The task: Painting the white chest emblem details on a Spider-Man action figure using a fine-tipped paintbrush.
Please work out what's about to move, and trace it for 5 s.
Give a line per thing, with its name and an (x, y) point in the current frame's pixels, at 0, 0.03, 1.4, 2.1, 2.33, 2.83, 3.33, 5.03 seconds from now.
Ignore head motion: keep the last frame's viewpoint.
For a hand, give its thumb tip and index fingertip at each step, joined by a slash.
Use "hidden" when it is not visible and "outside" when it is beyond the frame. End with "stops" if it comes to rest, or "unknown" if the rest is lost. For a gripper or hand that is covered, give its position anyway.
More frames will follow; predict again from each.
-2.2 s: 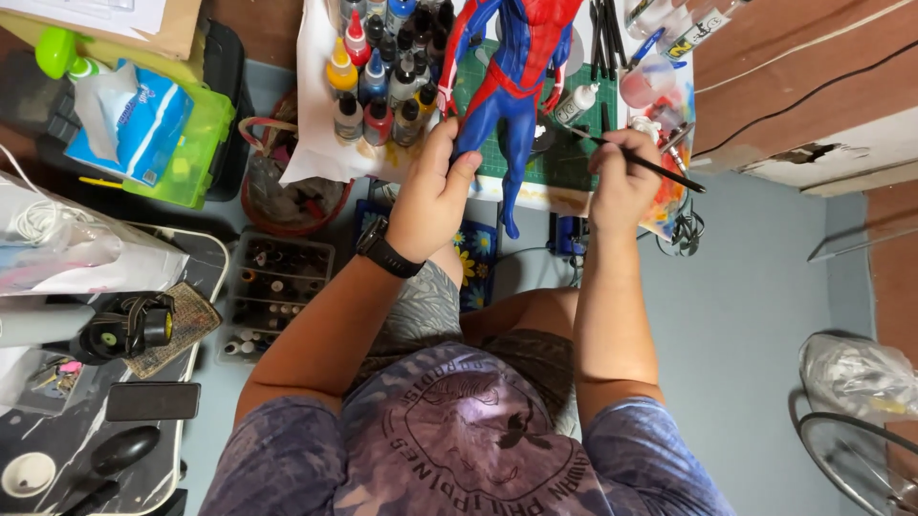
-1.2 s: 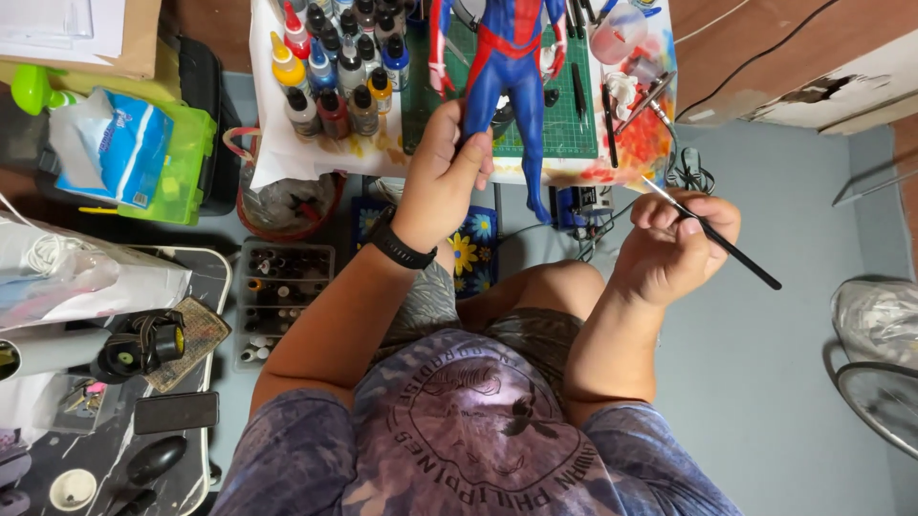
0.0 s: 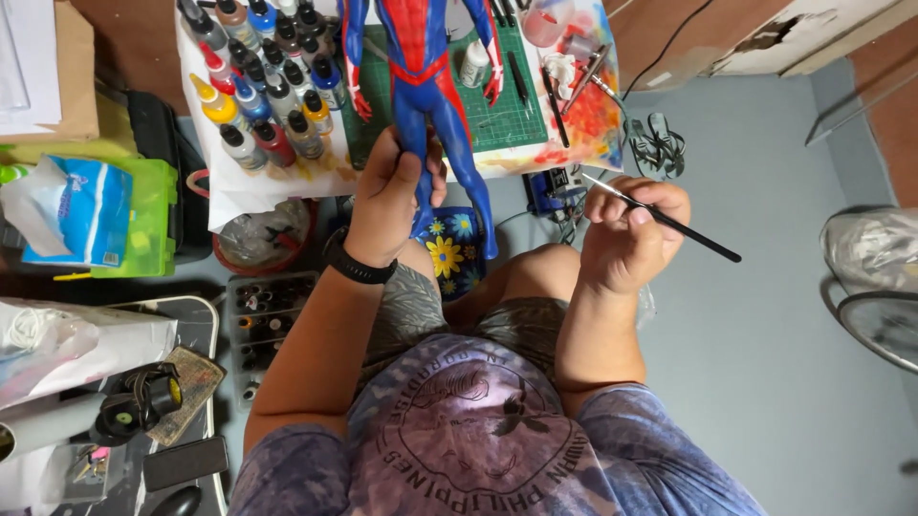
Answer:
Spider-Man action figure: (420, 72) (419, 70) (495, 217) (533, 236) (527, 234) (524, 234) (524, 230) hidden
black fine-tipped paintbrush: (661, 216) (663, 217) (640, 373) (668, 386) (662, 387) (655, 387) (654, 389) (589, 263)
left hand: (412, 154)/(434, 135) (411, 154)/(434, 135) (484, 173)/(519, 186) (529, 186)/(552, 203) (524, 190)/(542, 201) (522, 195)/(541, 206) (515, 187)/(541, 197) unknown
right hand: (637, 210)/(643, 196) (637, 211)/(643, 196) (604, 353)/(605, 345) (626, 358)/(630, 352) (618, 359)/(623, 353) (612, 358)/(616, 351) (610, 360)/(615, 352) (563, 244)/(564, 244)

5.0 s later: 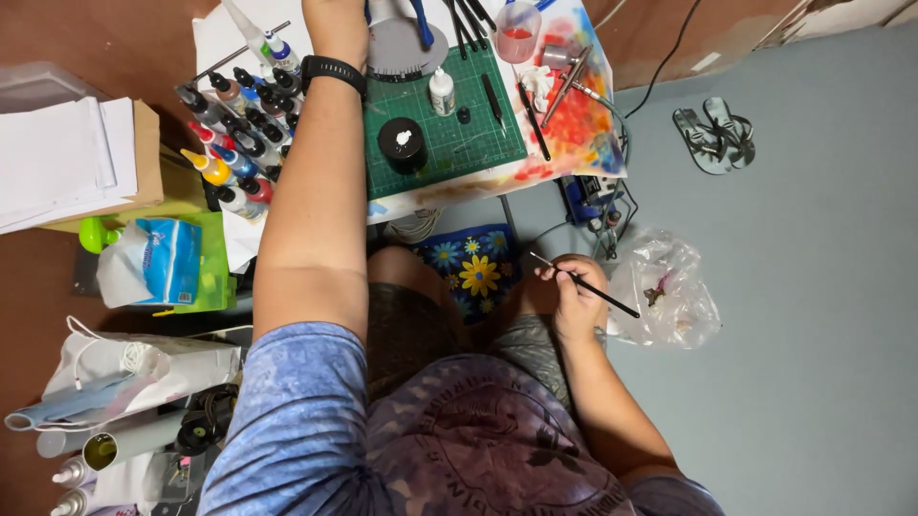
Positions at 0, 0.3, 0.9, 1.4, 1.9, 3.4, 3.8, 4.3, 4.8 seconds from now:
Spider-Man action figure: hidden hidden (376, 1) (466, 223) (479, 316) (481, 297) (479, 295) (498, 251) (423, 251)
black fine-tipped paintbrush: (587, 285) (578, 281) (630, 285) (658, 355) (573, 312) (560, 315) (547, 322) (548, 300) (625, 429)
right hand: (557, 267)/(558, 266) (550, 267)/(550, 264) (607, 275)/(605, 266) (644, 329)/(642, 312) (506, 329)/(541, 263) (489, 306)/(546, 255) (474, 302)/(540, 267) (468, 271)/(546, 258) (601, 417)/(621, 367)

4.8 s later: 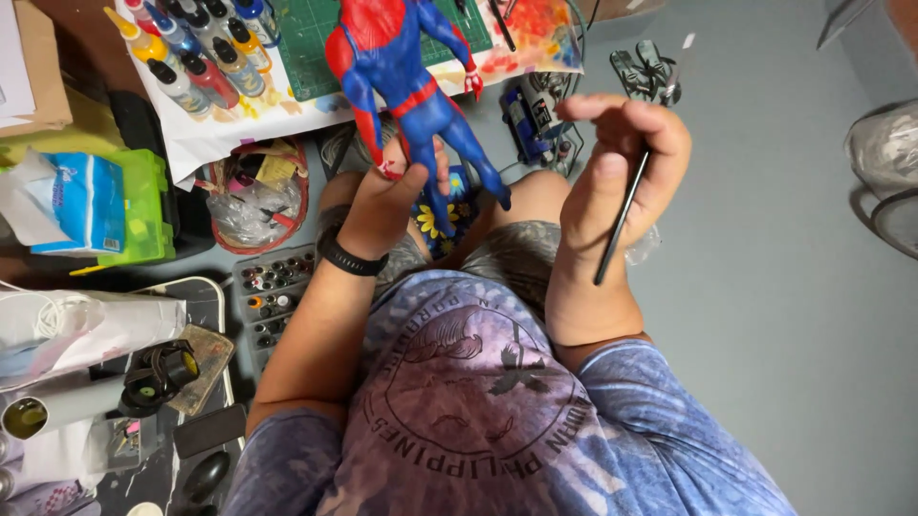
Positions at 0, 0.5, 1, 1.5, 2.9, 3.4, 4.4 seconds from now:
Spider-Man action figure: (407, 89) (456, 127) (468, 151) (472, 160) (468, 161) stops
black fine-tipped paintbrush: (637, 175) (569, 200) (588, 209) (575, 231) (549, 233) stops
left hand: (427, 165)/(442, 149) (451, 193)/(469, 179) (455, 211)/(473, 200) (458, 215)/(476, 206) (458, 219)/(475, 217) (456, 219)/(474, 224) (455, 220)/(472, 216)
right hand: (615, 166)/(632, 114) (531, 187)/(547, 169) (527, 183)/(535, 171) (518, 200)/(523, 187) (498, 200)/(504, 187) (491, 197)/(498, 182) (490, 193)/(495, 178)

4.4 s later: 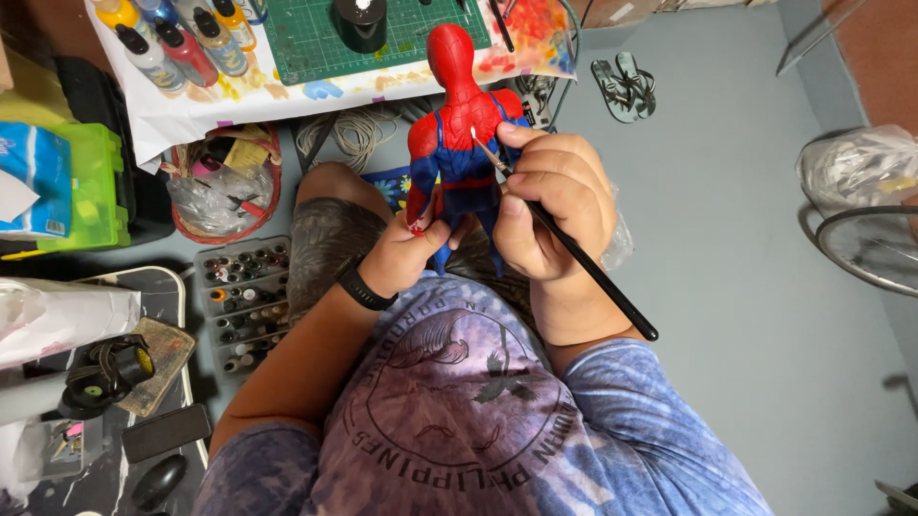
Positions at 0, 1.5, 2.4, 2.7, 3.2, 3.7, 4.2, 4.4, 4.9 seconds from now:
Spider-Man action figure: (465, 161) (471, 158) (470, 157) (469, 157) (468, 156) (470, 156) (330, 131) (307, 122) (309, 123)
black fine-tipped paintbrush: (565, 238) (574, 223) (570, 221) (572, 222) (572, 221) (578, 219) (506, 7) outside outside
left hand: (450, 221)/(468, 217) (446, 221)/(461, 214) (450, 220)/(462, 218) (450, 220)/(462, 220) (448, 222)/(462, 219) (447, 220)/(460, 218) (347, 201)/(368, 191) (323, 192)/(350, 184) (321, 190)/(348, 180)
right hand: (509, 199)/(511, 182) (522, 183)/(526, 171) (521, 180)/(523, 165) (523, 181)/(526, 166) (522, 178)/(526, 165) (526, 181)/(528, 169) (466, 12)/(465, 9) outside/(413, 4) outside/(408, 11)

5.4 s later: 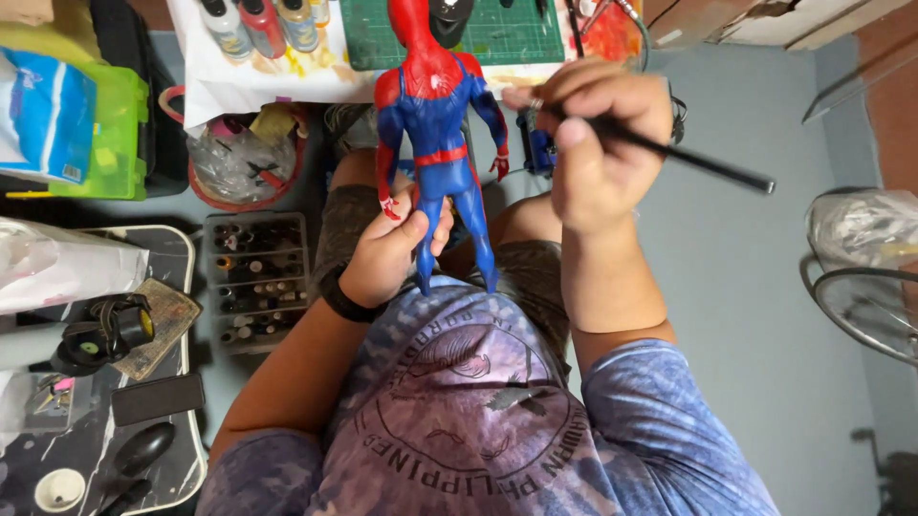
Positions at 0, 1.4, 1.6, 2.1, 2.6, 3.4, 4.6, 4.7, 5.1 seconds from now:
Spider-Man action figure: (436, 136) (483, 163) stops
black fine-tipped paintbrush: (645, 142) (607, 222) (605, 224) (611, 223) (605, 223) (605, 225) (608, 222) stops
left hand: (424, 209)/(449, 208) (456, 233)/(477, 226) (457, 232)/(476, 229) stops
right hand: (573, 118)/(582, 103) (548, 178)/(553, 168) stops

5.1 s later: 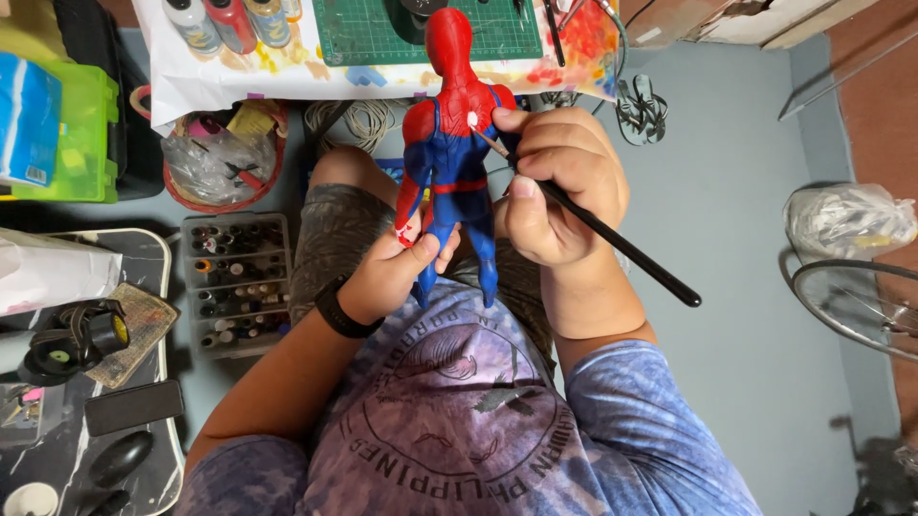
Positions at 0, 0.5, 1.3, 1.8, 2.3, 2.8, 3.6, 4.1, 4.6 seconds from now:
Spider-Man action figure: (458, 163) (460, 162) (458, 160) (459, 162) (453, 160) (359, 119) (377, 125) (423, 146) (423, 149)
black fine-tipped paintbrush: (585, 215) (594, 212) (581, 217) (586, 214) (597, 201) outside (582, 20) (560, 184) (544, 192)
left hand: (436, 235)/(454, 233) (438, 236)/(456, 234) (436, 238)/(458, 231) (436, 240)/(460, 229) (431, 233)/(453, 227) (363, 201)/(383, 210) (376, 205)/(397, 205) (407, 223)/(429, 211) (408, 224)/(431, 217)
right hand: (522, 175)/(526, 169) (527, 173)/(531, 166) (518, 173)/(522, 164) (519, 175)/(524, 167) (527, 160)/(533, 157) outside (522, 9)/(528, 7) (489, 156)/(495, 145) (476, 158)/(480, 151)

